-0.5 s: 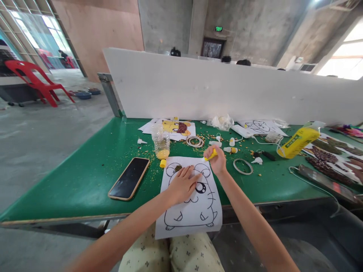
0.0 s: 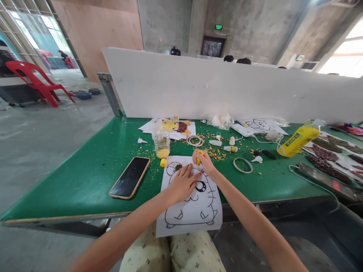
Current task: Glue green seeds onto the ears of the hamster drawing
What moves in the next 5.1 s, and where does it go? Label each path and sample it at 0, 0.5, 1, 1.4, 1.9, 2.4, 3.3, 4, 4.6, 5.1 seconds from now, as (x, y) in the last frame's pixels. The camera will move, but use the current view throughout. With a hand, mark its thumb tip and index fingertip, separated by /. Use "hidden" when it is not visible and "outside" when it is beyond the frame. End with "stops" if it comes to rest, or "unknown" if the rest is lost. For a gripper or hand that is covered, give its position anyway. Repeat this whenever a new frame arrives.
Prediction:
yellow glue stick: (199, 158) (203, 155) (198, 159) (197, 158) (206, 154) (215, 148) (213, 140) (187, 145) (183, 145) (183, 145)
left hand: (196, 181)/(201, 173) (196, 181)/(201, 173) (196, 182)/(201, 173) (195, 181)/(201, 173) (196, 181)/(201, 173) (199, 181)/(202, 173) (187, 179)/(191, 178) (186, 176)/(188, 179) (186, 183)/(192, 180) (186, 180)/(187, 181)
right hand: (194, 153)/(197, 160) (198, 150)/(201, 158) (193, 153)/(196, 161) (193, 153)/(195, 160) (204, 147)/(203, 156) (214, 144)/(213, 144) (209, 142)/(212, 139) (185, 147)/(187, 146) (183, 131)/(183, 121) (172, 121)/(171, 122)

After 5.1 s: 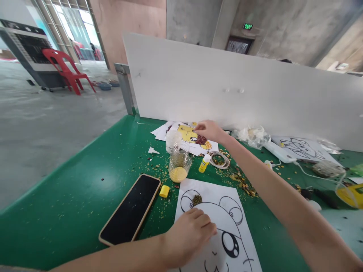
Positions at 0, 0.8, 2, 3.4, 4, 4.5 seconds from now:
left hand: (214, 233)/(214, 231) (207, 237)/(216, 231) (210, 238)/(218, 236) (213, 237)/(221, 233) stops

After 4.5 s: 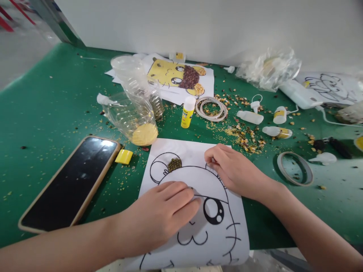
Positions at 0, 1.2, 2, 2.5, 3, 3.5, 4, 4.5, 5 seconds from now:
right hand: (219, 165)/(212, 167) (214, 168)/(209, 171) (216, 166)/(213, 170) (216, 164)/(214, 168) (221, 163)/(217, 167) (226, 157)/(223, 158) (228, 160)/(229, 161) (230, 159)/(230, 157) (231, 162)/(231, 155)

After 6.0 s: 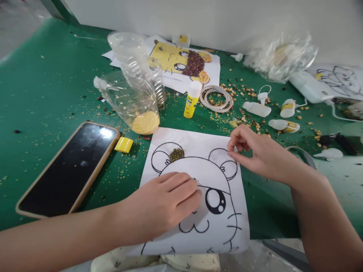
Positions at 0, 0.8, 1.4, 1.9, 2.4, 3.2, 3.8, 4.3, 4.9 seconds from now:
left hand: (190, 201)/(201, 195) (190, 201)/(201, 195) (199, 220)/(204, 204) (207, 230)/(208, 197) (205, 230)/(203, 195) (206, 230)/(203, 190) (208, 232)/(202, 192) (207, 231)/(204, 194) (198, 226)/(202, 192)
right hand: (233, 153)/(234, 147) (234, 153)/(235, 149) (236, 155)/(236, 155) (258, 148)/(261, 149) (265, 150)/(270, 151) (264, 151)/(270, 150) (267, 143)/(267, 143) (268, 147)/(260, 141) (271, 149)/(262, 145)

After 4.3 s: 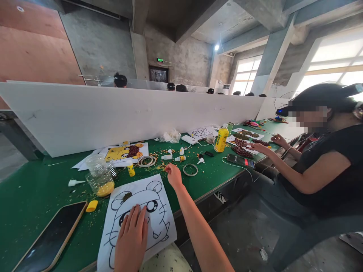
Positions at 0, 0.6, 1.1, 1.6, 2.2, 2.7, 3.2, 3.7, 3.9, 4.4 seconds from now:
hamster outline drawing sheet: (138, 218) (138, 218) (138, 218) (140, 225) (147, 220) stops
left hand: (147, 222)/(145, 207) (142, 221)/(144, 208) (133, 238)/(136, 218) (128, 234)/(133, 217) (136, 228)/(140, 213) stops
right hand: (170, 172)/(165, 172) (171, 173)/(165, 173) (170, 173)/(164, 174) (158, 189)/(154, 187) (159, 191)/(156, 185) (158, 193)/(152, 190) (162, 190)/(155, 188) (162, 190)/(155, 189) (163, 190)/(155, 191) (162, 191)/(157, 193)

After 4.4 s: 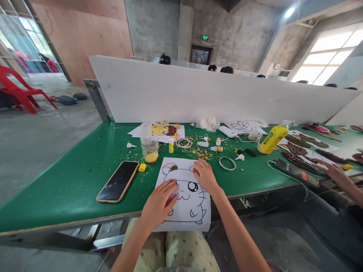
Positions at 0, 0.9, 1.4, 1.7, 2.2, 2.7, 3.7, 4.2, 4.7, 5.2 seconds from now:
right hand: (198, 172)/(193, 172) (201, 173)/(193, 172) (202, 173)/(193, 173) (201, 173)/(194, 173) (204, 175)/(194, 172) (203, 174)/(193, 170) (203, 174)/(192, 170) (203, 175)/(193, 171) (198, 167)/(200, 168) (206, 163)/(205, 165)

